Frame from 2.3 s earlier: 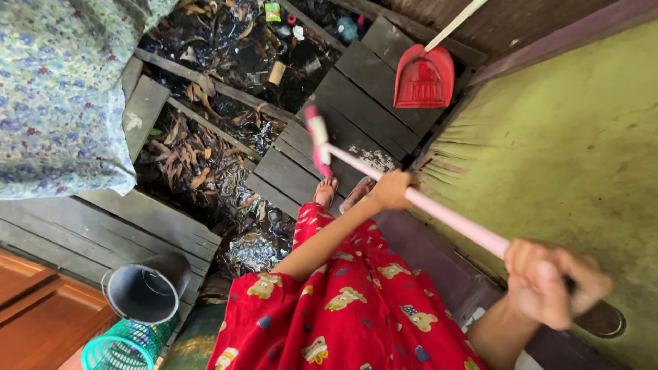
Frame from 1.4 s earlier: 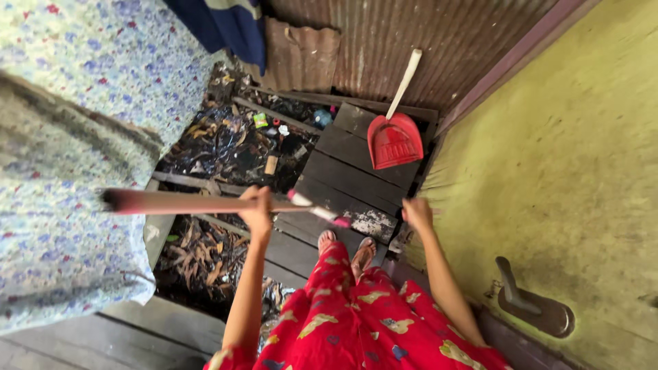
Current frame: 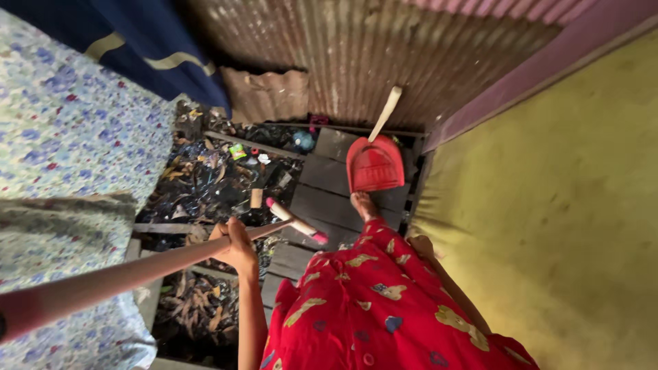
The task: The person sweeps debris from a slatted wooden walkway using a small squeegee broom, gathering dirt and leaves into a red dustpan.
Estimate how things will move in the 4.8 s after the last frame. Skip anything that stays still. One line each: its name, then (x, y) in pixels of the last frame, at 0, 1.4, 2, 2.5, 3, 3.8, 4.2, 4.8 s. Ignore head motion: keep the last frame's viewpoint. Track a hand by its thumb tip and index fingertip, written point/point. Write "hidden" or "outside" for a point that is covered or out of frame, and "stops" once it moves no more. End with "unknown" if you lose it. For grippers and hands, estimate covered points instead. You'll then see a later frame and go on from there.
pink long-handled broom: (214, 248) (226, 306) (327, 278) (362, 223) (333, 303) (323, 299) (353, 235) (342, 275)
left hand: (229, 219)/(237, 237) (222, 280)/(238, 292) (315, 249)/(322, 254) (366, 222)/(364, 226) (348, 275)/(342, 279) (337, 272)/(333, 276) (373, 205)/(369, 206) (357, 253)/(353, 254)
right hand: (398, 230)/(405, 237) (385, 187)/(395, 190) (353, 134)/(354, 125) (403, 86)/(320, 147) (370, 273)/(382, 251) (354, 267)/(372, 269) (397, 244)/(429, 246) (382, 244)/(391, 246)

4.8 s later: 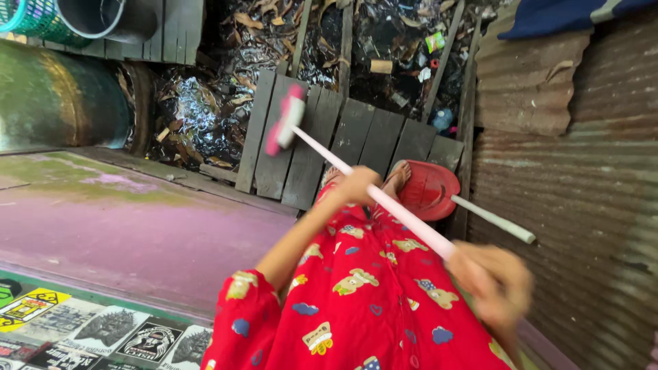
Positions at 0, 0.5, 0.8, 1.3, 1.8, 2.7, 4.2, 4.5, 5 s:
pink long-handled broom: (377, 194) (411, 213) (363, 182) (426, 224) (444, 214) (372, 201) (372, 193) (357, 192) (350, 182)
left hand: (378, 200)/(375, 195) (407, 218)/(405, 213) (371, 182)/(358, 179) (419, 229)/(418, 222) (441, 217)/(438, 211) (373, 204)/(379, 197) (358, 187)/(363, 180) (345, 184)/(347, 181) (355, 179)/(353, 171)
right hand: (473, 262)/(463, 268) outside/(578, 368) (467, 241)/(467, 271) (593, 366)/(582, 365) (596, 311)/(569, 342) (465, 266)/(455, 274) (511, 303)/(516, 320) (451, 237)/(464, 266) (478, 200)/(479, 231)

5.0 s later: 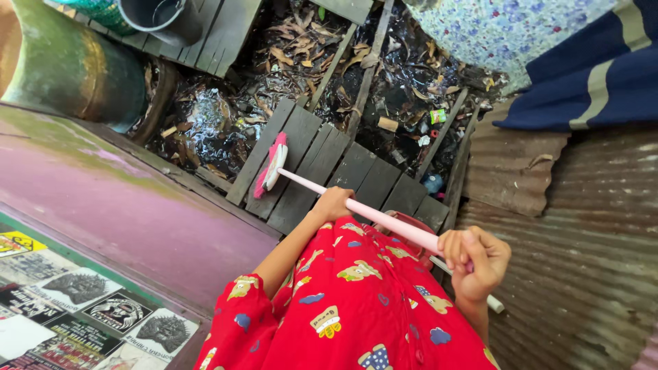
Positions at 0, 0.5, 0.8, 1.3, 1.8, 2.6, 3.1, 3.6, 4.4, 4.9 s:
pink long-handled broom: (355, 206) (330, 190) (324, 177) (347, 136) (326, 128) (307, 116) (298, 96) (292, 104) (322, 67) (276, 140)
left hand: (354, 210)/(353, 203) (338, 197)/(335, 192) (338, 181)/(332, 182) (356, 138)/(352, 148) (326, 137)/(321, 138) (331, 110)/(322, 119) (328, 83)/(323, 92) (323, 110)/(316, 111) (356, 61)/(350, 66) (301, 142)/(298, 149)
right hand: (473, 233)/(470, 261) (459, 223)/(445, 241) (429, 215)/(434, 221) (483, 9)/(483, 24) outside/(457, 8) (399, 66)/(413, 52) (351, 76)/(380, 65) (359, 41)/(388, 43) (348, 80)/(368, 80) (368, 43)/(394, 64)

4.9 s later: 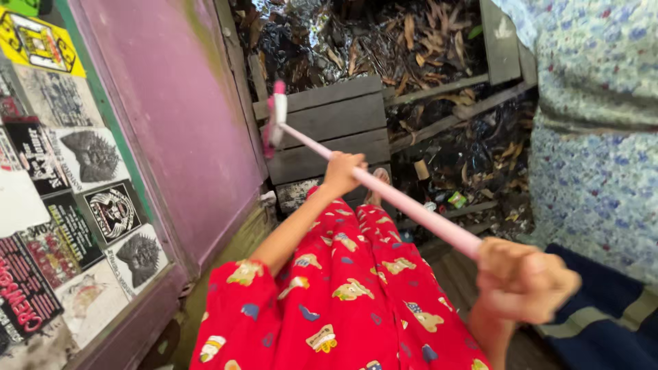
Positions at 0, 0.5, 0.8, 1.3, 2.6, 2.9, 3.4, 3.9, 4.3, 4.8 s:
pink long-handled broom: (361, 176) (442, 187) (427, 220) (412, 194) (405, 165) (451, 151) (412, 204) (392, 204) (406, 187) (341, 189)
left hand: (366, 169)/(358, 170) (463, 176)/(454, 171) (418, 228)/(419, 215) (405, 195)/(410, 189) (400, 161)/(389, 159) (456, 141)/(445, 138) (415, 197)/(404, 194) (401, 198)/(389, 193) (423, 178)/(403, 178) (354, 170)/(343, 180)
right hand: (542, 283)/(533, 303) (421, 286)/(432, 291) (549, 335)/(542, 344) (583, 310)/(572, 331) (574, 227)/(580, 240) (508, 238)/(506, 263) outside outside (382, 353)/(410, 356) (393, 353)/(404, 337)

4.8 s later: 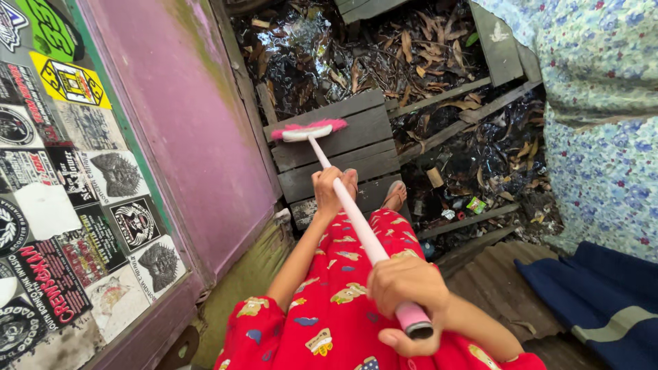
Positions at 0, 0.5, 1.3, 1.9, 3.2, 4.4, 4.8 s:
pink long-handled broom: (339, 187) (337, 192) (423, 181) (345, 185) (387, 188) (410, 173) (421, 187)
left hand: (356, 173)/(346, 183) (348, 188)/(338, 188) (425, 182)/(419, 176) (351, 182)/(345, 179) (394, 186)/(385, 181) (419, 172)/(408, 166) (418, 186)/(417, 183)
right hand: (389, 328)/(399, 313) (421, 343)/(408, 333) (529, 344)/(494, 330) (430, 303)/(421, 306) (435, 348)/(423, 333) (437, 290)/(434, 294) (460, 314)/(437, 303)

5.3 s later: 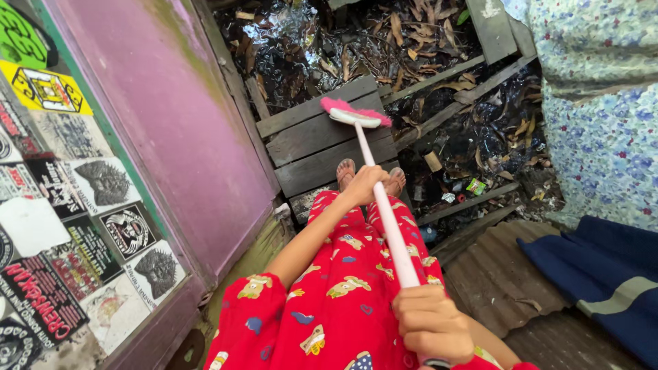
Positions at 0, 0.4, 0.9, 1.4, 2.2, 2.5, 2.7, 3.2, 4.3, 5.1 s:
pink long-handled broom: (380, 192) (359, 196) (378, 192) (376, 165) (415, 154) (445, 196) (408, 191) (375, 169) (393, 179) (423, 154)
left hand: (387, 190)/(380, 186) (367, 193)/(358, 191) (377, 195)/(369, 194) (373, 171)/(365, 166) (420, 151)/(414, 147) (434, 199)/(435, 192) (403, 195)/(398, 190) (380, 159)/(369, 162) (389, 185)/(380, 173) (429, 143)/(424, 143)
right hand: outside/(409, 343) (415, 363)/(417, 351) (641, 345)/(583, 311) (566, 243)/(547, 257) (430, 274)/(447, 290) outside/(608, 366) (633, 357)/(617, 350) (517, 274)/(515, 281) (589, 308)/(564, 318) (423, 271)/(436, 282)

